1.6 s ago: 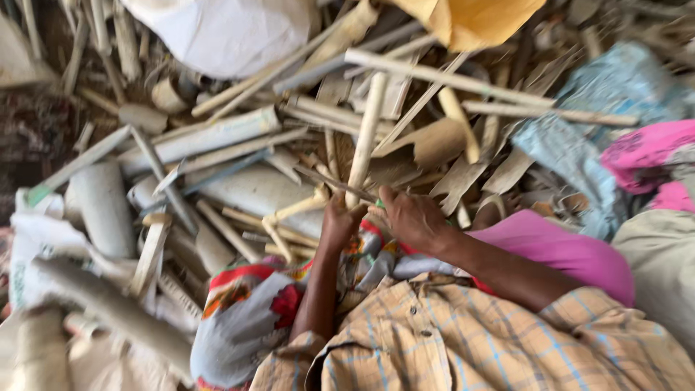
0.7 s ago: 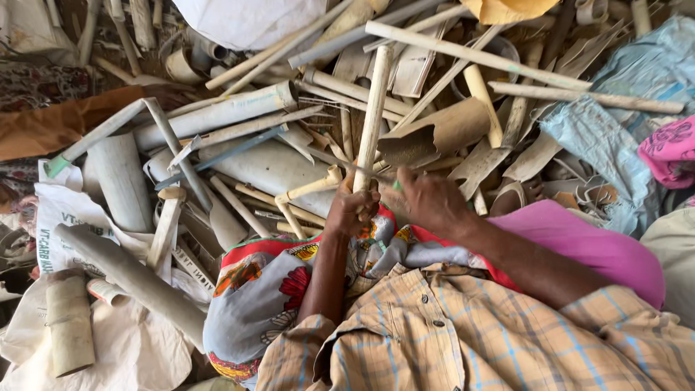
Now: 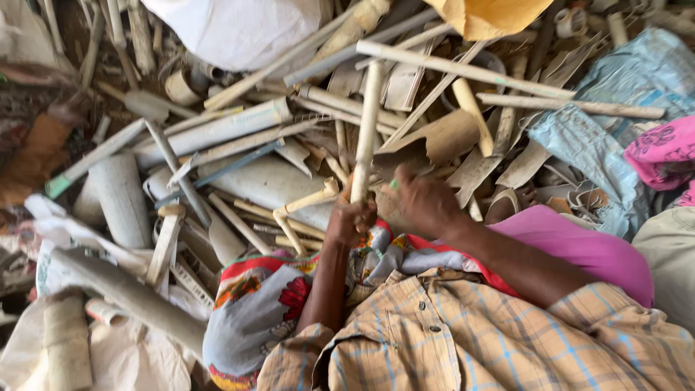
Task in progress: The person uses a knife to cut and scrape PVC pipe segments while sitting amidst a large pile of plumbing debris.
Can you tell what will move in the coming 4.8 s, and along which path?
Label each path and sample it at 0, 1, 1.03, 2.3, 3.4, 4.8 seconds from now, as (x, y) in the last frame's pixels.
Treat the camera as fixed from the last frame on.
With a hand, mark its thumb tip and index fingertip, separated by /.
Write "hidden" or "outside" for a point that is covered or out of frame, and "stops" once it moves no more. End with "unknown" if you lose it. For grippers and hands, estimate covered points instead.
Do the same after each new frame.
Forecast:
cream PVC pipe segment: (367, 136) (387, 149) (387, 149) (379, 149) (364, 141) (385, 152)
green-handled knife: (387, 182) (413, 128) (414, 130) (410, 149) (382, 192) (410, 130)
left hand: (369, 208)/(370, 172) (337, 191)/(379, 184) (336, 190)/(376, 182) (330, 186)/(377, 184) (344, 184)/(358, 176) (361, 190)/(375, 184)
right hand: (387, 184)/(410, 174) (414, 157)/(430, 145) (411, 164)/(424, 150) (400, 161)/(423, 151) (386, 199)/(402, 189) (413, 149)/(429, 140)

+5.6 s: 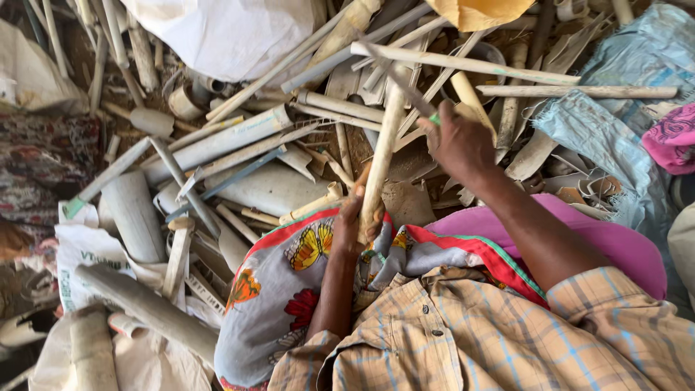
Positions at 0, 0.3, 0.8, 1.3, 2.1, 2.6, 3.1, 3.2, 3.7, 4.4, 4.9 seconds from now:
cream PVC pipe segment: (386, 143) (372, 144) (378, 145) (390, 159) (381, 149) (376, 151) (361, 145) (362, 142) (384, 149) (411, 166) (347, 153)
green-handled knife: (424, 108) (390, 181) (408, 137) (431, 105) (410, 132) (405, 143) (388, 187) (388, 186) (414, 124) (409, 136) (463, 141)
left hand: (359, 187)/(372, 165) (351, 184)/(361, 163) (353, 186)/(368, 166) (365, 190)/(376, 168) (357, 187)/(375, 171) (355, 187)/(373, 177) (345, 179)/(367, 198) (346, 183)/(368, 186) (358, 185)/(381, 188) (394, 191)/(398, 169) (386, 200)/(383, 184)
right hand: (419, 130)/(438, 116) (391, 194)/(409, 182) (413, 145)/(425, 134) (424, 124)/(447, 118) (407, 149)/(429, 141) (398, 159)/(421, 148) (392, 193)/(407, 183) (395, 196)/(409, 183) (412, 140)/(431, 124) (407, 148)/(428, 137) (448, 163)/(442, 171)

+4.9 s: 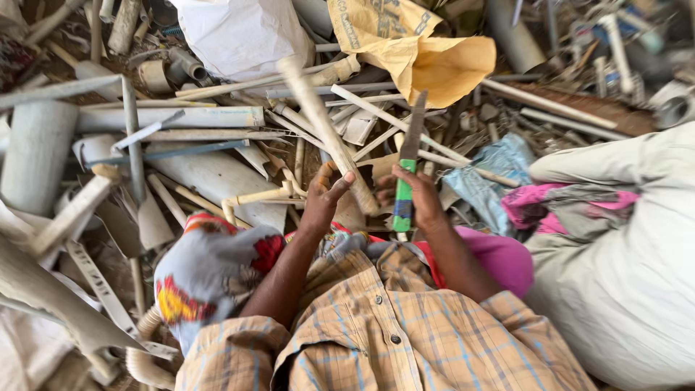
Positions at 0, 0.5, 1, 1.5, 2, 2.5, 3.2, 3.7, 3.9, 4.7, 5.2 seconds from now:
cream PVC pipe segment: (328, 136) (341, 188) (403, 232) (360, 154) (357, 168) (366, 173) (356, 174) (354, 172) (356, 167) (357, 163) (359, 171)
green-handled knife: (409, 157) (421, 170) (488, 120) (403, 129) (385, 157) (408, 130) (392, 145) (391, 146) (369, 174) (381, 160) (392, 137)
left hand: (350, 177)/(346, 169) (377, 212)/(375, 191) (392, 256)/(402, 215) (365, 169)/(357, 171) (362, 184)/(351, 174) (366, 192)/(354, 185) (359, 188)/(347, 179) (359, 184)/(345, 176) (361, 176)/(345, 177) (363, 183)/(359, 182) (365, 200)/(362, 200)
right hand: (397, 169)/(387, 177) (403, 190)/(404, 183) (458, 161)/(460, 148) (407, 141)/(415, 137) (384, 159)/(398, 155) (399, 142)/(408, 143) (391, 150)/(401, 150) (391, 153)/(404, 153) (374, 179)/(388, 177) (382, 161)/(394, 153) (389, 145)/(401, 140)

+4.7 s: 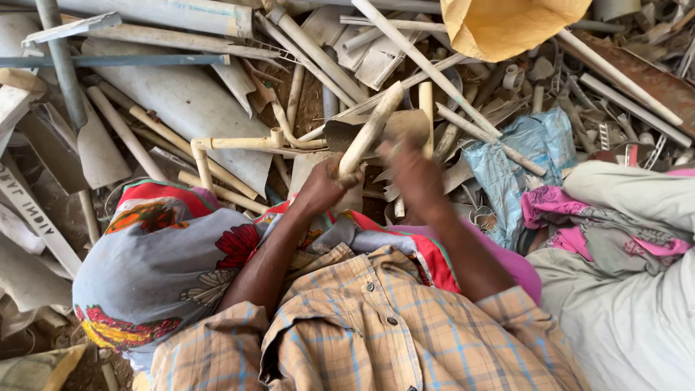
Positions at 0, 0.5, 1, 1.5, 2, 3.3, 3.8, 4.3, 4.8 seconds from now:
cream PVC pipe segment: (358, 147) (359, 157) (353, 155) (359, 158) (364, 168) (348, 153) (348, 152) (346, 145) (341, 145)
green-handled knife: (389, 144) (410, 119) (381, 154) (385, 151) (415, 119) (410, 118) (399, 124) (370, 135) (364, 134)
left hand: (361, 175)/(356, 170) (359, 197)/(355, 194) (355, 192)/(350, 189) (353, 194)/(351, 182) (357, 199)/(350, 186) (338, 168)/(345, 157) (338, 198)/(349, 163) (334, 189)/(355, 165) (329, 187)/(351, 164)
right hand: (390, 148)/(407, 138) (404, 131)/(420, 125) (375, 156)/(394, 148) (382, 154)/(398, 154) (403, 136)/(419, 136) (410, 136)/(422, 130) (398, 145)/(413, 135) (373, 147)/(392, 145) (370, 147)/(386, 144)

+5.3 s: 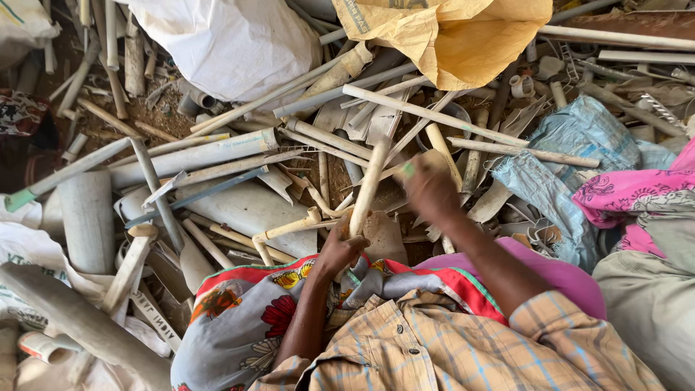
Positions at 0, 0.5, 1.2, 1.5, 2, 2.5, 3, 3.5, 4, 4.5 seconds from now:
cream PVC pipe segment: (363, 204) (361, 203) (366, 209) (364, 205) (360, 207) (367, 207) (366, 204) (369, 201) (381, 213) (354, 199)
green-handled knife: (401, 164) (396, 174) (407, 160) (384, 209) (392, 181) (409, 160) (397, 185) (390, 199) (402, 167) (399, 169)
left hand: (368, 242)/(367, 213) (367, 235)/(354, 204) (370, 233)/(356, 211) (365, 230)/(354, 218) (369, 226)/(357, 210) (369, 229)/(360, 210) (369, 227)/(356, 208) (373, 225)/(364, 209) (382, 234)/(382, 230) (358, 226)/(363, 203)
right hand: (398, 180)/(412, 174) (398, 185)/(413, 172) (409, 180)/(420, 172) (390, 217)/(399, 201) (392, 190)/(407, 177) (407, 180)/(421, 167) (400, 199)/(415, 187) (395, 208)/(408, 199) (406, 183)/(417, 169) (397, 195)/(411, 191)

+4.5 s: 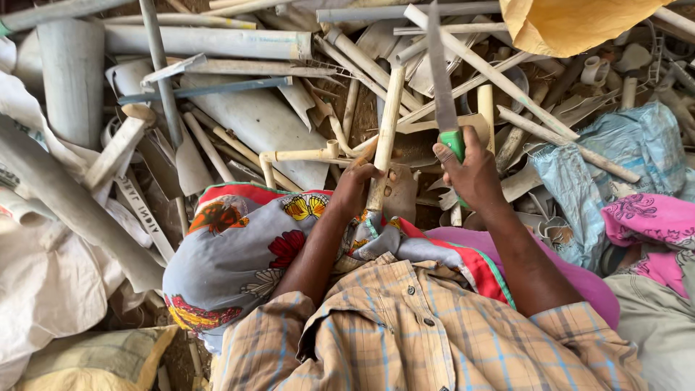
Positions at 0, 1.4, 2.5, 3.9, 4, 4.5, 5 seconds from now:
cream PVC pipe segment: (384, 141) (367, 123) (390, 128) (391, 129) (397, 132) (413, 131) (221, 12)
green-handled knife: (447, 122) (372, 190) (417, 142) (392, 165) (411, 150) (466, 113) (452, 115)
left hand: (381, 171)/(391, 148) (348, 148)/(363, 145) (363, 153)/(374, 144) (361, 159)/(374, 159) (364, 161)/(377, 163) (370, 165)/(385, 172) (246, 51)/(218, 34)
right hand: (436, 150)/(450, 150) (381, 208)/(395, 197) (416, 156)/(432, 158) (398, 176)/(416, 173) (405, 162)/(424, 162) (457, 128)/(466, 128) (450, 120)/(457, 127)

